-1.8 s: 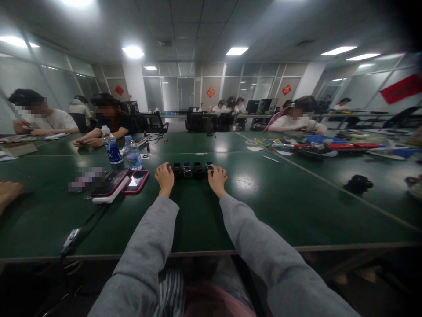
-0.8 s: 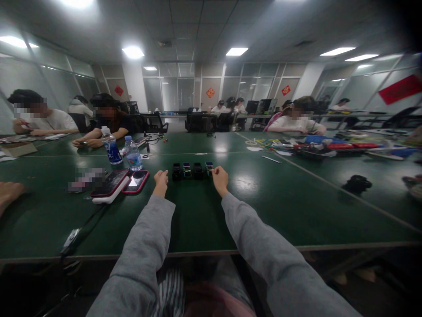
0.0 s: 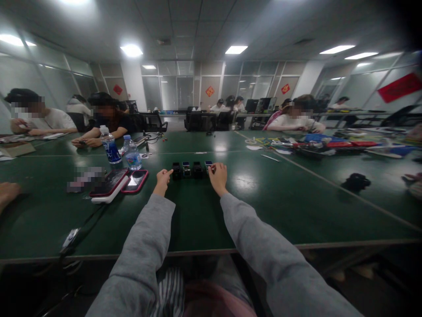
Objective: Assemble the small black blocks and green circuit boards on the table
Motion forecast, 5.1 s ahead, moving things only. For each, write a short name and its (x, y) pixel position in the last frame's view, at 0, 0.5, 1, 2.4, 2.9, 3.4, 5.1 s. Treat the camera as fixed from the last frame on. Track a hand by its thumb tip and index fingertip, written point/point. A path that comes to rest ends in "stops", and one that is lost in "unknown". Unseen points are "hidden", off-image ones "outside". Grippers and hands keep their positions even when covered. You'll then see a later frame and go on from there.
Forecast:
right hand: (210, 168)/(211, 168) (201, 175)/(198, 169) (201, 175)/(198, 169) (214, 169)/(213, 166) (208, 172)/(210, 167) (208, 172)/(211, 167) unknown

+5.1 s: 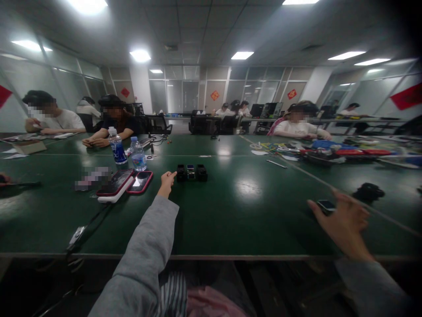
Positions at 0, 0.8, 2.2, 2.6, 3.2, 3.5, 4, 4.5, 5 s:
black block-shaped cover: (202, 173) (209, 176) hidden hidden (309, 209) (252, 193) (208, 172) (208, 170) hidden

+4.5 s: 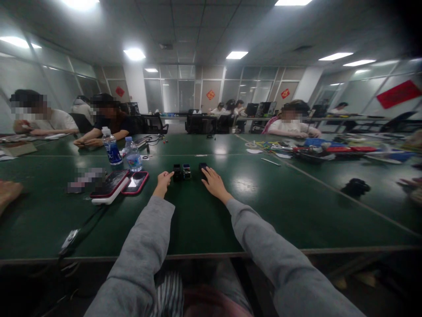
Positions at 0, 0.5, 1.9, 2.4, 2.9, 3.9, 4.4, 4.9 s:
black block-shaped cover: (177, 172) (177, 172) (177, 172) (177, 173) (183, 178) hidden hidden (337, 217)
green circuit board module: (187, 171) (187, 171) (237, 210) (280, 214) (342, 221) (342, 221) (342, 221) hidden
left hand: (174, 172)/(166, 176) (175, 172)/(167, 176) (174, 173)/(167, 176) (176, 173)/(173, 167) (183, 175)/(177, 168) (186, 177)/(187, 178) stops
right hand: (204, 179)/(202, 169) (198, 179)/(197, 167) (244, 217)/(237, 200) unknown

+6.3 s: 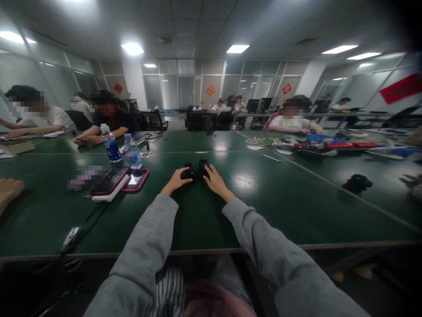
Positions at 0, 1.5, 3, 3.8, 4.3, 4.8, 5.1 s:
right hand: (206, 175)/(206, 167) (204, 178)/(202, 171) (203, 176)/(201, 166) (198, 175)/(198, 165) stops

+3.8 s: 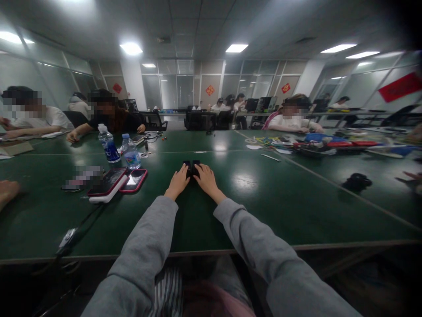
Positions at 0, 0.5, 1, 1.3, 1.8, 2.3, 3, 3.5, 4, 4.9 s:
left hand: (189, 178)/(189, 167) (189, 179)/(187, 166) (190, 179)/(182, 164) (189, 178)/(186, 166) (191, 177)/(185, 167) (178, 174)/(176, 170) (180, 176)/(180, 164) (187, 173)/(185, 167) (182, 173)/(178, 167) (191, 178)/(189, 168)

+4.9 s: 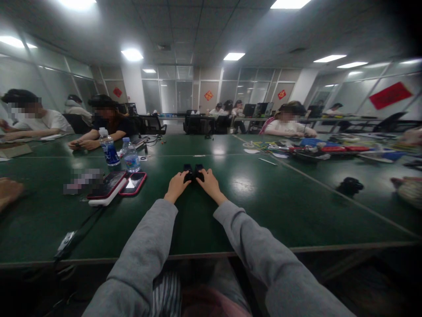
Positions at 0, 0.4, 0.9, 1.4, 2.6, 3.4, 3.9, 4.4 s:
black block-shaped cover: (198, 172) (199, 171) (199, 171) (199, 171) (196, 171) (197, 170) (198, 171) (205, 164)
left hand: (191, 181)/(188, 172) (189, 179)/(188, 171) (184, 175)/(183, 169) (179, 180)/(177, 176) (188, 176)/(187, 169) (184, 175)/(183, 166) unknown
right hand: (198, 179)/(200, 172) (200, 179)/(201, 171) (199, 179)/(200, 172) (197, 180)/(200, 171) (197, 178)/(197, 170) (197, 178)/(198, 169) (197, 178)/(198, 169) (204, 170)/(207, 161)

